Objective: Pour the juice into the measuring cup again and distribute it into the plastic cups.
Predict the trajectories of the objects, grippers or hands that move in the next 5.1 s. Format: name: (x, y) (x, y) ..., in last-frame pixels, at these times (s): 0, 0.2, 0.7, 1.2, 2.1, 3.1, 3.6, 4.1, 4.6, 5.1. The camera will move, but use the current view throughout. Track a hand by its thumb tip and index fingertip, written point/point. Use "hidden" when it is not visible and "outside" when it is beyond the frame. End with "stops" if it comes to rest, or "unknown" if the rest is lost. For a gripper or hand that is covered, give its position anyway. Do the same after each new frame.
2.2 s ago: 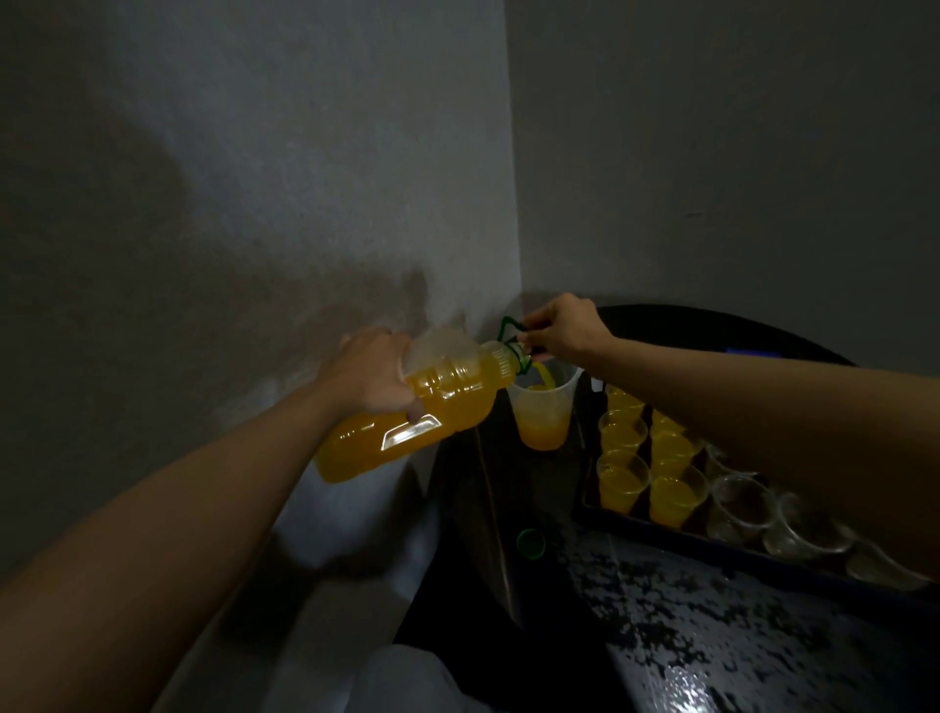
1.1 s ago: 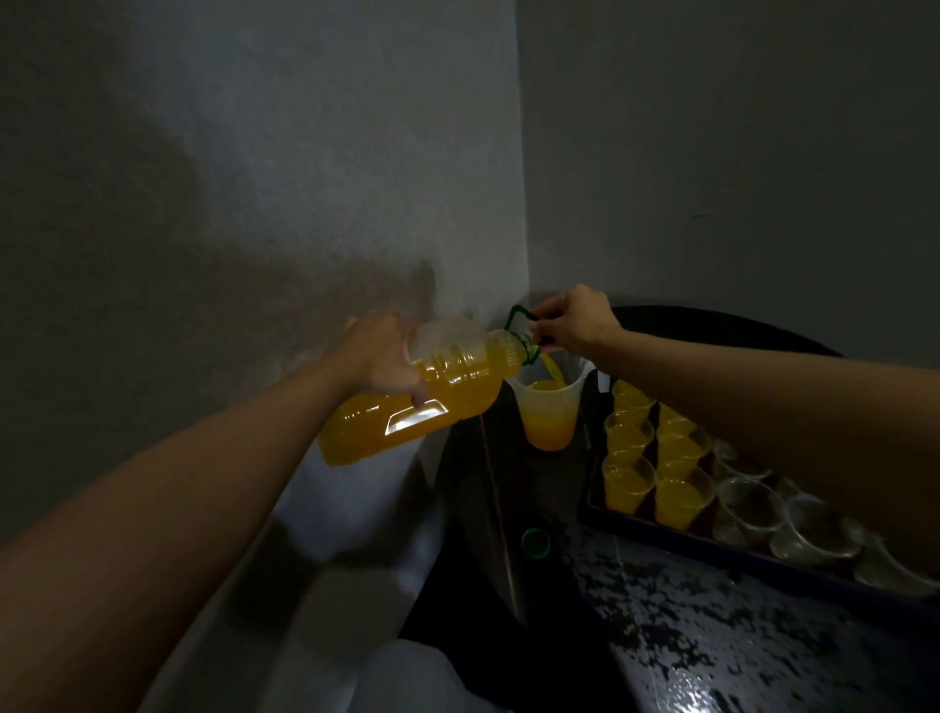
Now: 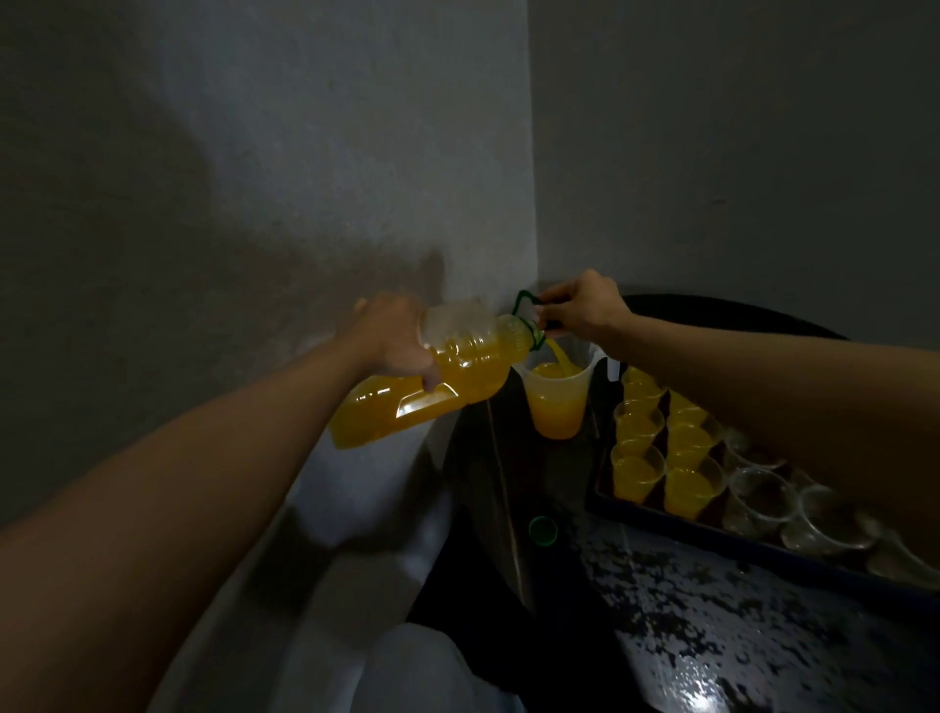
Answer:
large clear juice bottle with green handle: (432, 375) (433, 373) (427, 372) (422, 370) (435, 374) (491, 412) (491, 429) stops
green bottle cap: (543, 531) (543, 531) (543, 531) (543, 531) (543, 531) (543, 531) (543, 531) (543, 531) (549, 514) (554, 495)
left hand: (443, 386)/(423, 327) (444, 384)/(423, 324) (435, 378)/(413, 320) (431, 377)/(411, 316) (446, 384)/(421, 326) (505, 444)/(457, 398) (519, 466)/(460, 438) (510, 472)/(457, 436) (516, 473)/(461, 440) (529, 484)/(450, 419)
right hand: (540, 311)/(541, 302) (539, 310)/(541, 302) (536, 308)/(535, 299) (534, 306)/(534, 297) (547, 307)/(546, 300) (492, 319)/(489, 298) (471, 373)/(456, 355) (485, 435)/(462, 381) (521, 565)/(543, 507) (542, 499)/(564, 479)

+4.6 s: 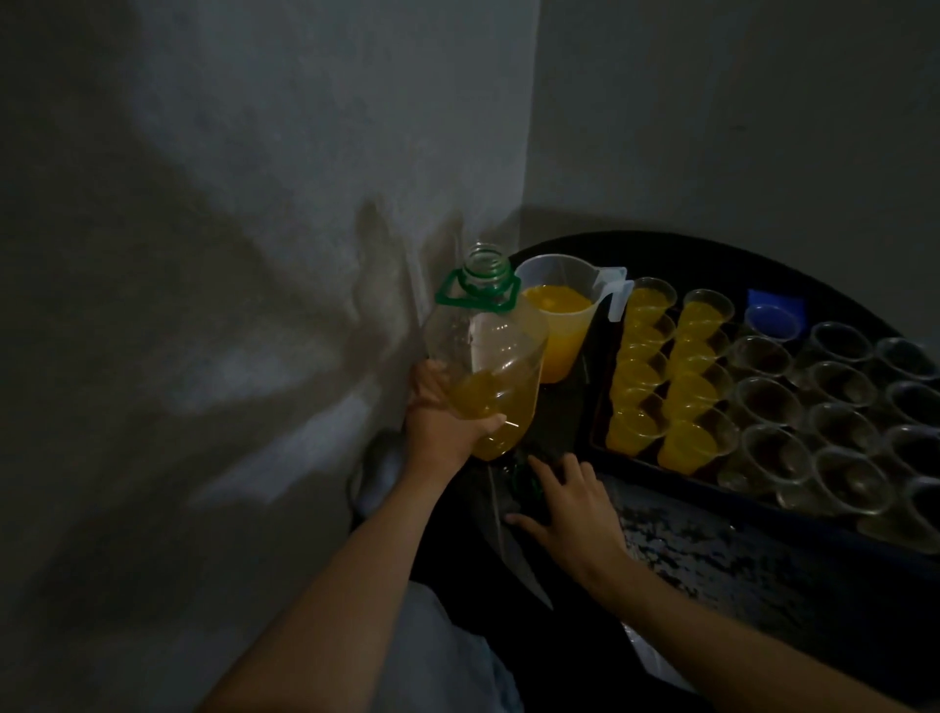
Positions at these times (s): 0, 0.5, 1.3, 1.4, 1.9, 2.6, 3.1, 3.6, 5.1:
large clear juice bottle with green handle: (488, 362) (489, 363) (501, 367) (501, 369) (500, 370) (492, 366) (490, 367) (486, 375) (467, 363)
green bottle cap: (541, 464) (552, 444) (489, 237) (489, 247) (489, 248) (480, 247) (476, 246) (467, 249) (468, 262)
clear plastic measuring cup: (560, 316) (560, 316) (560, 316) (560, 316) (560, 316) (560, 316) (560, 316) (560, 316) (585, 284)
left hand: (512, 418)/(447, 377) (528, 431)/(435, 352) (526, 316)/(476, 264) (519, 312)/(481, 267) (533, 315)/(481, 276) (517, 309)/(473, 266) (504, 308)/(470, 270) (449, 251)/(460, 263) (621, 337)/(520, 324)
right hand: (507, 516)/(532, 455) (538, 448)/(564, 426) (479, 245)/(496, 192) (480, 258)/(491, 205) (484, 274)/(477, 233) (443, 257)/(495, 240) (445, 253)/(484, 238) (448, 238)/(486, 239) (580, 259)/(583, 283)

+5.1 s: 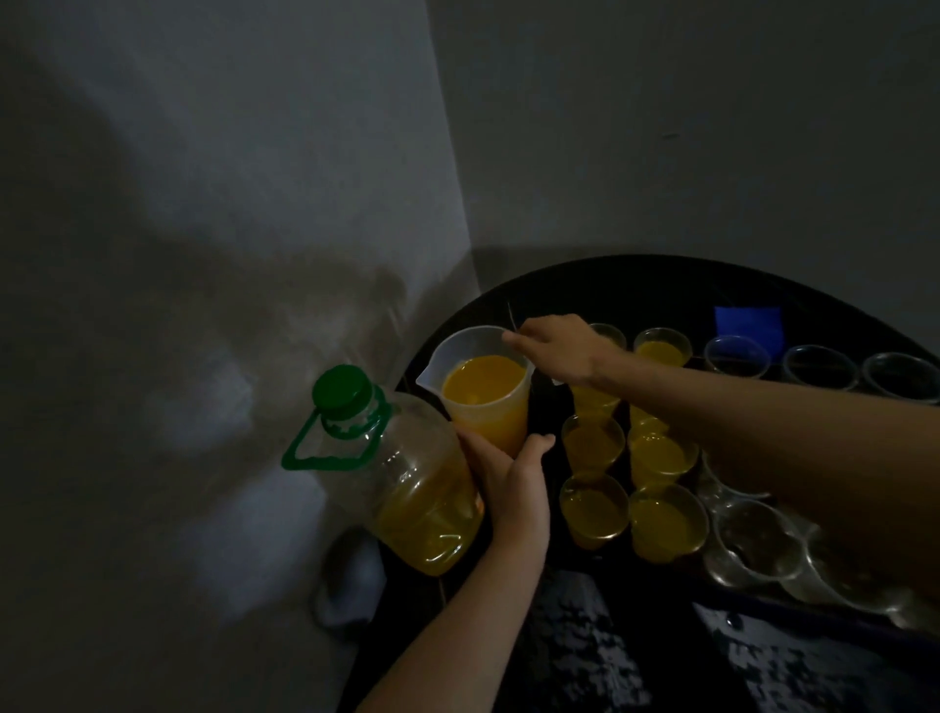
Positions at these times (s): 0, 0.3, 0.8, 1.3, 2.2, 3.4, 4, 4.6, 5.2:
clear plastic measuring cup: (483, 390) (481, 385) (474, 373) (527, 278) outside outside outside outside outside
left hand: (554, 427)/(448, 417) (547, 426)/(439, 416) (539, 389)/(427, 394) (618, 316)/(465, 284) outside/(850, 308) outside/(875, 313) outside/(851, 324) outside/(850, 328) outside/(844, 330)
right hand: (504, 330)/(517, 352) (509, 339)/(505, 348) (510, 337)/(508, 346) (579, 246)/(589, 242) outside outside outside outside outside

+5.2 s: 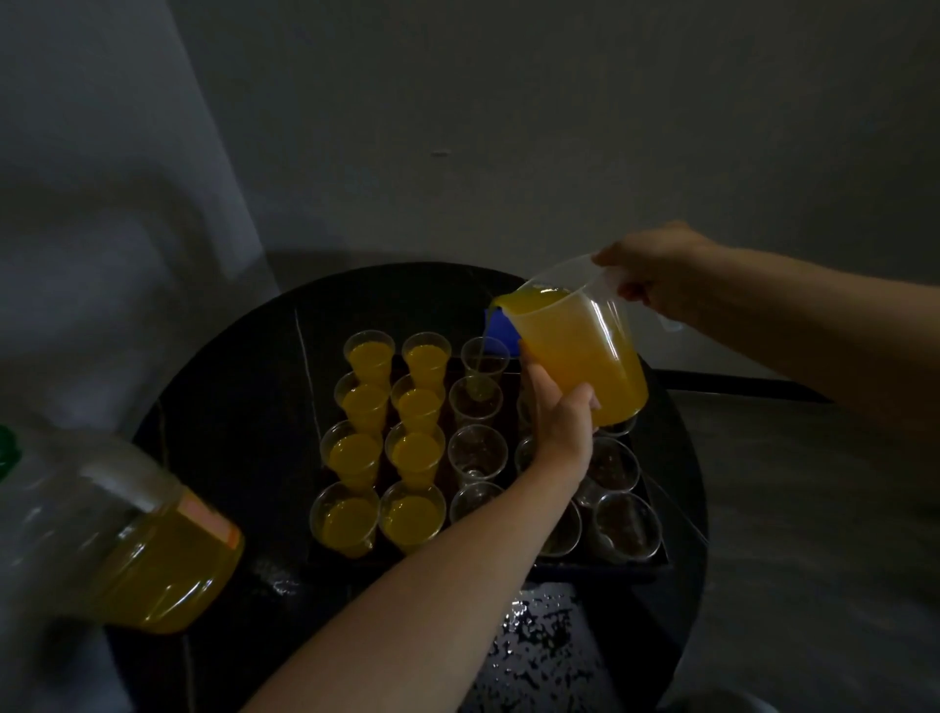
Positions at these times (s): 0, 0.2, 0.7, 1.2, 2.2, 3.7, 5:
clear plastic measuring cup: (576, 343) (579, 344) (582, 340) (589, 342) (595, 344) (593, 351) (593, 386)
left hand: (604, 397)/(536, 331) (606, 398)/(539, 334) (608, 395)/(540, 330) (612, 394)/(544, 329) (609, 397)/(554, 335) (602, 404)/(543, 342) (623, 458)/(544, 371)
right hand: (599, 255)/(609, 260) (601, 257)/(612, 261) (605, 250)/(615, 253) (609, 250)/(621, 258) (608, 248)/(623, 256) (608, 251)/(619, 262) (613, 287)/(623, 295)

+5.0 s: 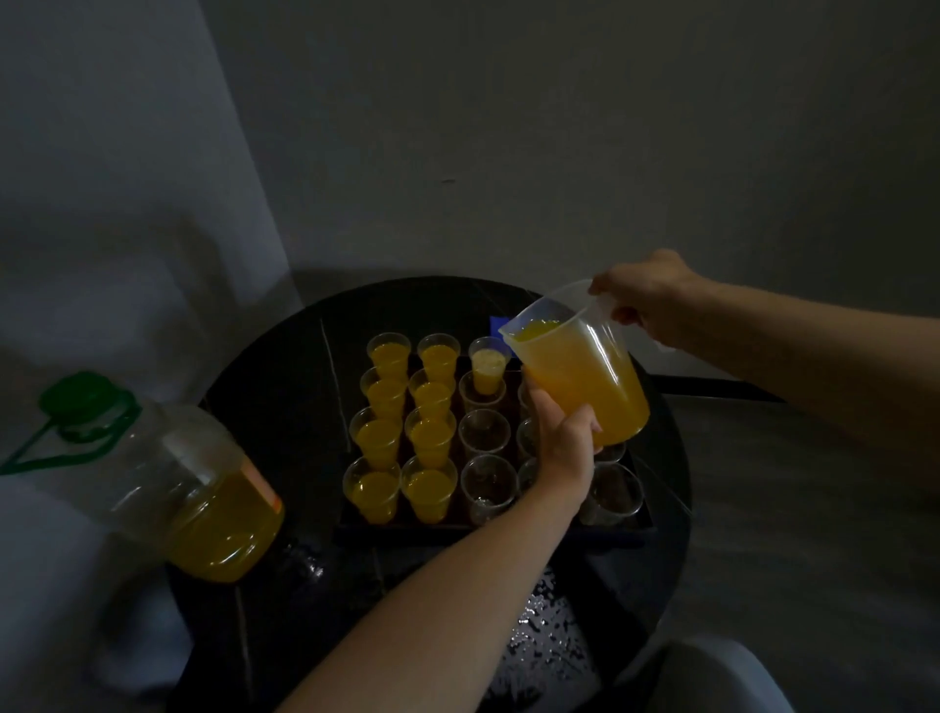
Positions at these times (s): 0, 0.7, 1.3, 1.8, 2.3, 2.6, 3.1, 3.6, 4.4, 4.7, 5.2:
clear plastic measuring cup: (579, 365) (577, 367) (582, 369) (580, 367) (583, 370) (581, 369) (582, 368) (582, 367) (575, 363) (579, 368) (591, 393)
left hand: (603, 420)/(539, 355) (592, 410)/(536, 359) (597, 414)/(539, 363) (592, 414)/(538, 363) (592, 411)/(537, 364) (590, 412)/(534, 363) (588, 411)/(536, 364) (588, 408)/(540, 360) (591, 411)/(527, 351) (596, 426)/(532, 351) (610, 455)/(538, 375)
right hand: (592, 283)/(602, 290) (587, 276)/(594, 285) (587, 281)/(593, 286) (584, 278)/(592, 286) (584, 279)/(595, 286) (584, 276)/(597, 283) (582, 274)/(592, 281) (580, 272)/(593, 283) (585, 273)/(593, 281) (594, 281)/(602, 290) (610, 298)/(614, 310)

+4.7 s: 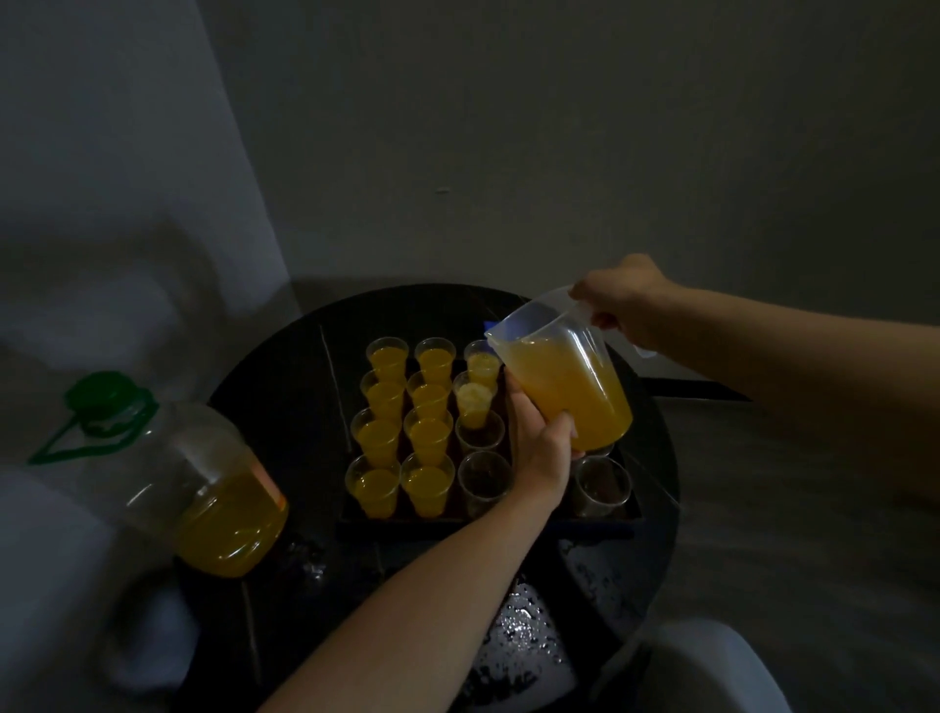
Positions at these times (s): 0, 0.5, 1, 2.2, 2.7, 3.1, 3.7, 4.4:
clear plastic measuring cup: (562, 369) (574, 392) (581, 412) (588, 415) (593, 422) (597, 421) (599, 423) (603, 428)
left hand: (578, 422)/(518, 354) (592, 449)/(525, 375) (595, 459)/(527, 395) (595, 469)/(535, 409) (598, 475)/(539, 415) (605, 477)/(543, 416) (605, 476)/(545, 422) (609, 479)/(550, 424)
right hand: (575, 286)/(583, 295) (590, 303)/(595, 314) (584, 315)/(593, 325) (580, 314)/(593, 326) (586, 322)/(597, 335) (591, 319)/(602, 332) (591, 328)/(599, 339) (591, 333)/(602, 345)

